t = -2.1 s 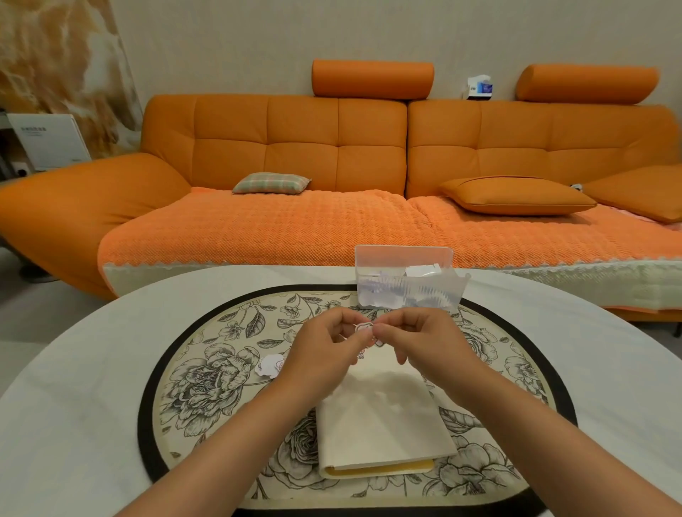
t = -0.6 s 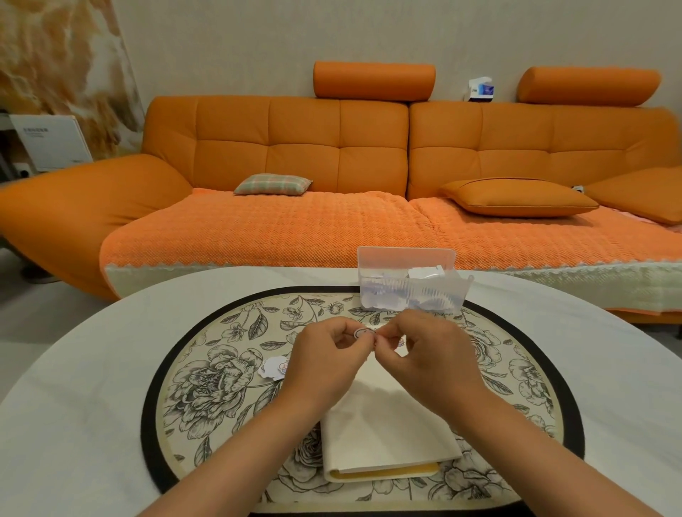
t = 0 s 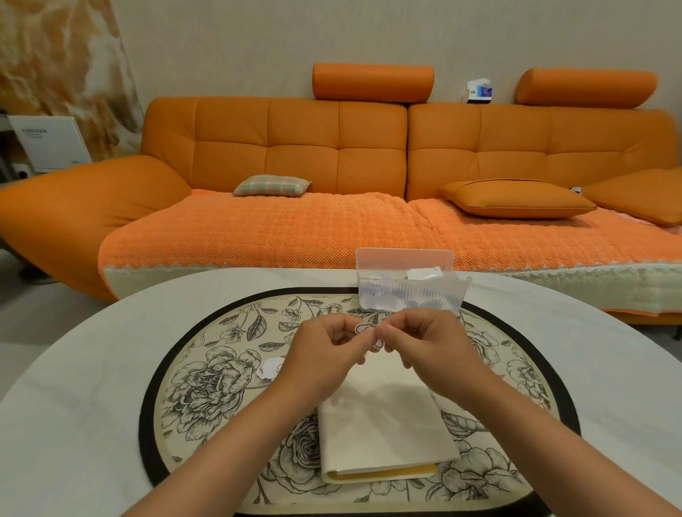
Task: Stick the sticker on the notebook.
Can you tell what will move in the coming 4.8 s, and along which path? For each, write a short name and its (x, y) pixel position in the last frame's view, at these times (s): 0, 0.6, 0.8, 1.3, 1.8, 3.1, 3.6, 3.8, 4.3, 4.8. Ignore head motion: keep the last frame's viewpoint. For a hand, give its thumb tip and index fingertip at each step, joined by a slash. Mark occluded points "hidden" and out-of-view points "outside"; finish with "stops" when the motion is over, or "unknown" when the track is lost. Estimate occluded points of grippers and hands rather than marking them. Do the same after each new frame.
left hand: (374, 329)/(374, 340) (369, 332)/(369, 343) (367, 331)/(369, 342) (372, 330)/(374, 341) (368, 327)/(370, 336) (373, 328)/(361, 321) (372, 330)/(377, 343) (373, 331)/(376, 344) (367, 335)/(371, 338) (354, 329)/(355, 335)

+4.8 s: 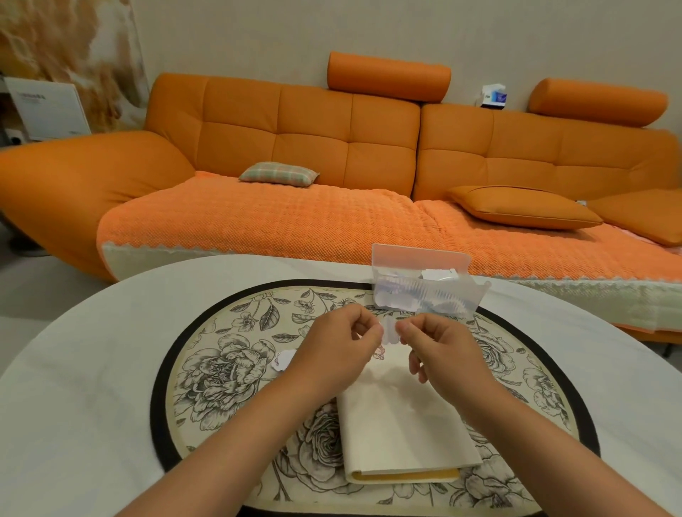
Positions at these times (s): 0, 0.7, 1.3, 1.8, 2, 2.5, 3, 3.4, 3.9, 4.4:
red and white cartoon sticker: (380, 330) (343, 302) (384, 317) (405, 317) (407, 307) (400, 318) (401, 333) (420, 316) (401, 352) (398, 353)
translucent sticker backing film: (391, 330) (404, 263) hidden hidden hidden hidden hidden hidden hidden hidden
left hand: (379, 326)/(380, 333) (343, 299)/(345, 314) (373, 326)/(378, 344) (384, 306)/(400, 338) (384, 310)/(388, 320) (387, 317)/(388, 328) (391, 326)/(385, 337) (385, 324)/(379, 306) (388, 357)/(389, 333) (387, 358)/(386, 333)
right hand: (398, 323)/(395, 339) (404, 262)/(404, 254) (385, 345)/(393, 331) (403, 322)/(406, 324) (409, 310)/(404, 316) (403, 320)/(394, 327) (404, 323)/(406, 329) (427, 307)/(423, 319) (399, 345)/(408, 356) (394, 344)/(404, 356)

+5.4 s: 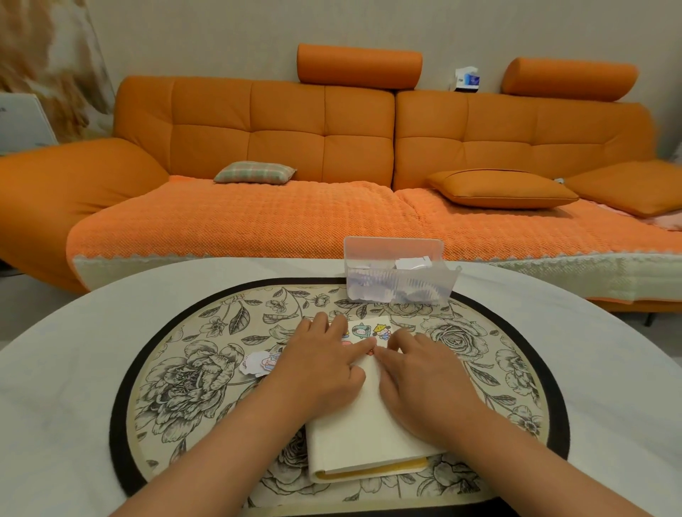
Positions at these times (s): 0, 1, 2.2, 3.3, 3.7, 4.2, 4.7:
purple cartoon sticker: (266, 364) (266, 364) (266, 364) (309, 343) (320, 322) (360, 310) (367, 309)
left hand: (358, 357)/(376, 328) (378, 372)/(365, 338) (248, 356)/(261, 328) (250, 344)/(270, 337) (317, 325)/(312, 312) (358, 316)/(355, 309) (366, 314)/(363, 313)
right hand: (383, 368)/(381, 367) (388, 377)/(390, 375) (267, 369)/(263, 349) (280, 344)/(272, 338) (332, 326)/(312, 310) (369, 306)/(368, 316) (374, 304)/(375, 320)

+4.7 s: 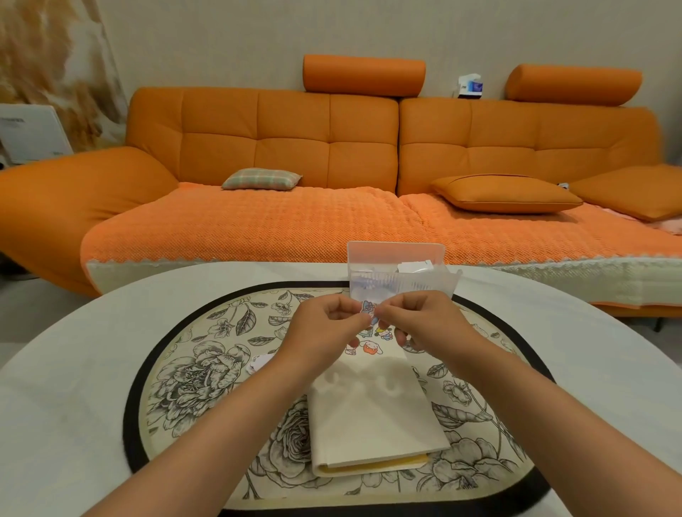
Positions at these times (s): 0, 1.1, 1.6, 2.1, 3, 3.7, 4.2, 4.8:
left hand: (368, 315)/(364, 314) (374, 309)/(375, 315) (363, 296)/(362, 301) (365, 300)/(365, 304) (369, 307)/(368, 315) (368, 307)/(371, 318) (365, 311)/(367, 323) (362, 312)/(365, 323)
right hand: (375, 306)/(377, 321) (378, 311)/(379, 312) (375, 296)/(370, 306) (375, 296)/(367, 308) (375, 306)/(371, 319) (373, 304)/(365, 315) (371, 308)/(361, 317) (372, 310)/(367, 325)

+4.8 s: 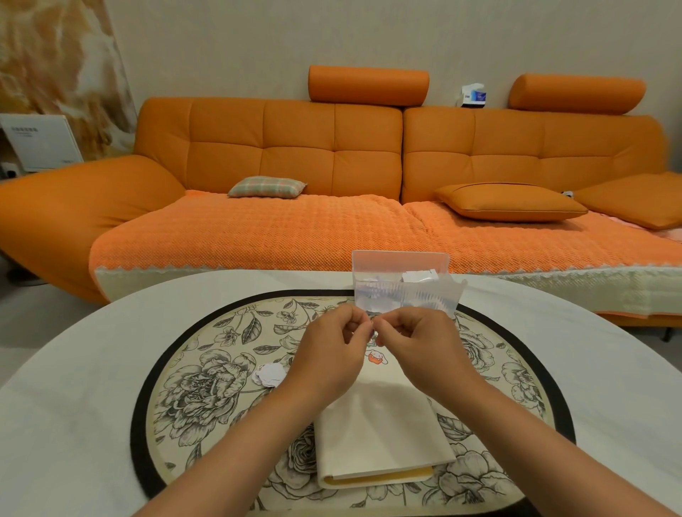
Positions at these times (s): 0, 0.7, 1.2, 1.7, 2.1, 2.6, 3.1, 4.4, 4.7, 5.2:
purple cartoon sticker: (373, 322) (371, 323) (355, 322) (331, 307) (342, 314) (368, 331) (382, 312) (396, 328) (401, 352) (395, 356)
translucent sticker backing film: hidden hidden (364, 321) (376, 268) hidden hidden hidden hidden hidden hidden
left hand: (367, 322)/(370, 334) (359, 329)/(371, 333) (352, 324)/(354, 331) (324, 312)/(329, 327) (333, 324)/(337, 337) (363, 336)/(366, 350) (379, 323)/(383, 329) (376, 332)/(384, 333) (384, 370)/(386, 347) (385, 371)/(384, 348)
right hand: (378, 320)/(372, 336) (376, 318)/(371, 328) (374, 314)/(371, 325) (379, 261)/(382, 256) (358, 316)/(352, 307) (376, 334)/(380, 337) (388, 319)/(383, 324) (400, 320)/(406, 335) (404, 346)/(414, 364) (398, 351)/(413, 367)

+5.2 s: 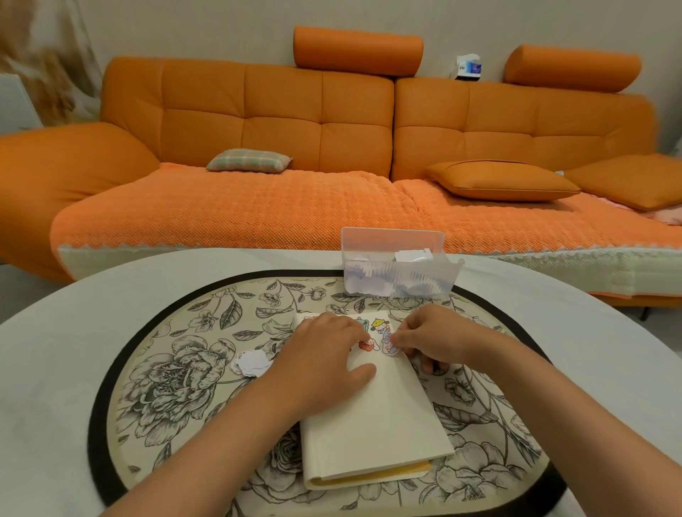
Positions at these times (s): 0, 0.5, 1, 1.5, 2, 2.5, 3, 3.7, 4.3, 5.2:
left hand: (377, 358)/(377, 333) (377, 358)/(377, 334) (377, 358)/(377, 335) (374, 357)/(386, 329) (378, 357)/(390, 325) (392, 374)/(399, 353) (392, 368)/(387, 334) (402, 384)/(398, 343) (375, 349)/(376, 315) (255, 368)/(267, 348)
right hand: (391, 336)/(407, 353) (388, 333)/(405, 351) (389, 332)/(407, 346) (386, 338)/(396, 309) (408, 356)/(385, 337) (402, 353)/(374, 324) (406, 353)/(389, 342) (416, 357)/(387, 332) (403, 341)/(384, 314) (248, 364)/(257, 362)

